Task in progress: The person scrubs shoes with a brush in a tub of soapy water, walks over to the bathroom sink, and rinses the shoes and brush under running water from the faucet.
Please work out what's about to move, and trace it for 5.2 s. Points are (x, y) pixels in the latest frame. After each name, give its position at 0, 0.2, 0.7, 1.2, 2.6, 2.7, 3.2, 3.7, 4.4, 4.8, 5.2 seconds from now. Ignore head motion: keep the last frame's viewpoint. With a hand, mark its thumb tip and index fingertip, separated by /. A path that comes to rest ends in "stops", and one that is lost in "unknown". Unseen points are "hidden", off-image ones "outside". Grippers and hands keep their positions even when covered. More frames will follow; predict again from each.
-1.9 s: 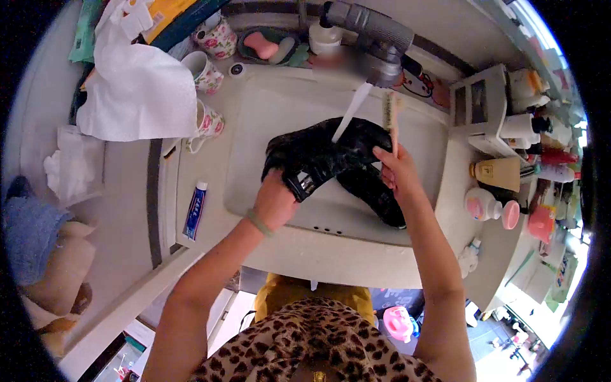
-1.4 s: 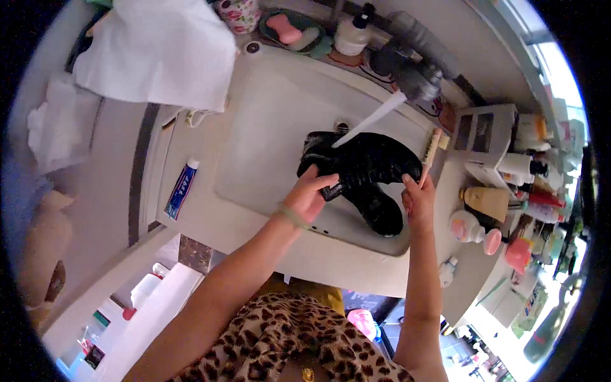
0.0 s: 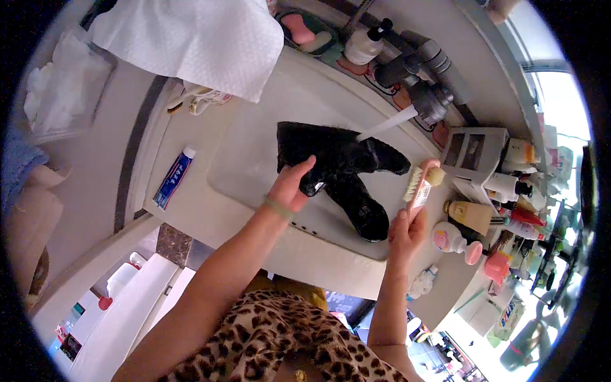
black sneaker: (336, 153) (331, 133) (332, 115) (329, 154) (287, 149) (287, 148) (300, 144) (327, 151) (303, 143) (277, 139) (281, 140)
pink scrub brush: (420, 188) (420, 188) (411, 191) (411, 194) (330, 142) (344, 152) (373, 151) (377, 188) hidden hidden hidden
left hand: (306, 142)/(312, 133) (300, 115)/(312, 110) (295, 131)/(316, 124) (325, 164)/(327, 137) (281, 158)/(282, 141) (279, 156)/(277, 138) (293, 150)/(291, 136) (321, 159)/(322, 143) (286, 157)/(291, 136) (260, 143)/(258, 116) (264, 144)/(261, 119)
right hand: (396, 196)/(398, 196) (392, 196)/(395, 187) (387, 198)/(392, 189) (388, 199)/(390, 191) (345, 145)/(339, 133) (351, 149)/(351, 140) (379, 154)/(377, 148) (386, 193)/(385, 178) (354, 160)/(357, 115) (333, 102)/(324, 87) (345, 129)/(338, 118)

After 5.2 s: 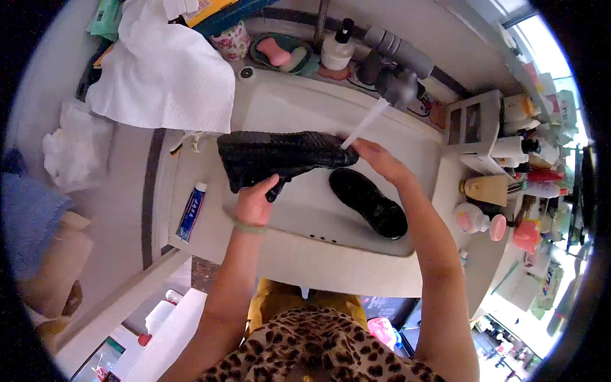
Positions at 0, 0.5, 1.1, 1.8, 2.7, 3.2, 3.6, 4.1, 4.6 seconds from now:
black sneaker: (283, 156) (316, 162) (380, 168) (332, 131) (303, 129) (293, 128) (299, 143) (302, 157) (286, 170)
left hand: (268, 163)/(260, 141) (294, 162)/(296, 143) (318, 173)/(319, 161) (289, 138)/(281, 105) (253, 136)/(242, 111) (248, 142)/(236, 116) (278, 159)/(240, 129) (299, 168)/(242, 145) (231, 155)/(243, 164)
right hand: (345, 132)/(337, 124) (358, 163)/(351, 125) (400, 194)/(413, 154) (361, 156)/(382, 94) (336, 140)/(344, 80) (355, 114)/(338, 71) (369, 101)/(358, 76) (368, 107)/(348, 84) (328, 129)/(319, 120)

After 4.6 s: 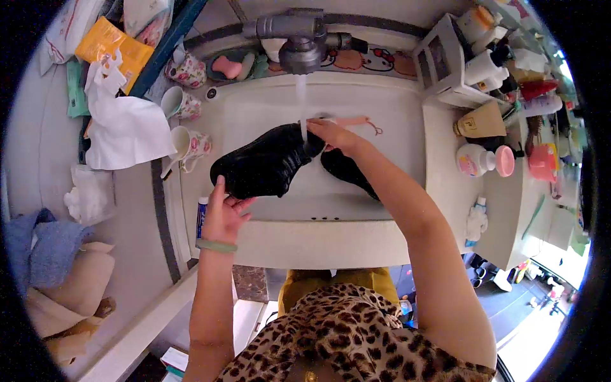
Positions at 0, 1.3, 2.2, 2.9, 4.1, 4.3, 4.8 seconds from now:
black sneaker: (267, 160) (286, 169) (292, 184) (395, 148) (412, 129) (406, 136) (376, 152)
left hand: (211, 162)/(228, 166) (265, 153)/(253, 159) (250, 157)/(260, 163) (325, 147)/(341, 138) (327, 173)/(329, 165) (325, 174)/(341, 183) (288, 188)/(310, 189)
right hand: (296, 112)/(290, 106) (306, 112)/(305, 120) (360, 33)/(364, 25) (402, 156)/(411, 101) (391, 163)/(410, 92) (382, 173)/(401, 100) (342, 217)/(351, 156)

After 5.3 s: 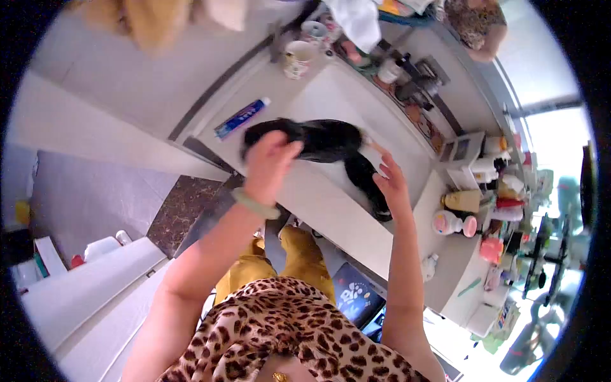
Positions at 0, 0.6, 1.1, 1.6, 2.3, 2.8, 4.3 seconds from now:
black sneaker: (305, 139) (269, 142) (263, 138) stops
black sneaker: (367, 184) (364, 186) (368, 155) (372, 123) (366, 130) (358, 115) (332, 92)
left hand: (291, 129)/(285, 128) (238, 165)/(228, 153) (347, 133)/(345, 118) (372, 122)/(353, 83) (369, 124)/(347, 93) (361, 115)/(339, 79) (343, 77)/(302, 65)
right hand: (367, 161)/(378, 142) (378, 180)/(379, 168) (385, 169)/(380, 154) (423, 91)/(413, 98) (418, 101)/(419, 98) (388, 145)/(386, 138) (363, 120)/(353, 116)

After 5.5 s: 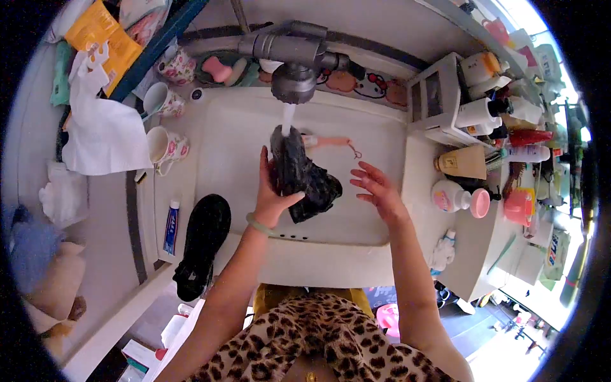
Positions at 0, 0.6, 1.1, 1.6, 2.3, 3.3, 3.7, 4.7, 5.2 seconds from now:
black sneaker: (303, 176) (287, 182) (274, 174) (278, 166) (263, 160) (231, 163) (287, 166) (282, 159) (270, 163)
left hand: (297, 179)/(256, 132) (267, 192)/(271, 151) (245, 164)/(264, 129) (251, 162)/(260, 136) (240, 144)/(241, 135) (200, 153)/(206, 137) (290, 159)/(267, 136) (264, 138)/(260, 117) (269, 155)/(252, 127)
right hand: (357, 164)/(353, 150) (338, 174)/(333, 147) (318, 172)/(294, 179) (320, 162)/(309, 156) (321, 137)/(308, 132) (327, 143)/(312, 133) (328, 157)/(324, 146) (350, 157)/(342, 152) (354, 136)/(350, 125)

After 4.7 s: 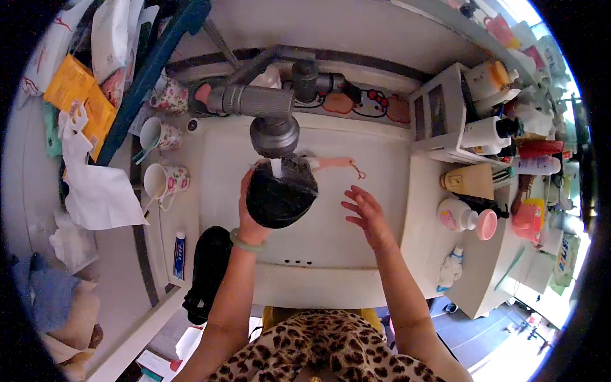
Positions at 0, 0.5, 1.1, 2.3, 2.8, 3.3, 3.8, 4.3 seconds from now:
black sneaker: (282, 191) (270, 196) (262, 189) (300, 170) (284, 177) (280, 192) (326, 225) (342, 223)
left hand: (262, 171)/(257, 149) (268, 188)/(250, 161) (261, 173)/(237, 159) (302, 171)/(273, 144) (289, 177)/(263, 152) (283, 190)/(254, 164) (310, 240)/(291, 187) (306, 235)/(298, 188)
right hand: (352, 182)/(345, 174) (355, 163)/(352, 148) (339, 91)/(350, 66) (342, 90)/(351, 66) (337, 89)/(350, 65) (331, 156)/(340, 112) (342, 235)/(309, 179) (342, 242)/(340, 185)

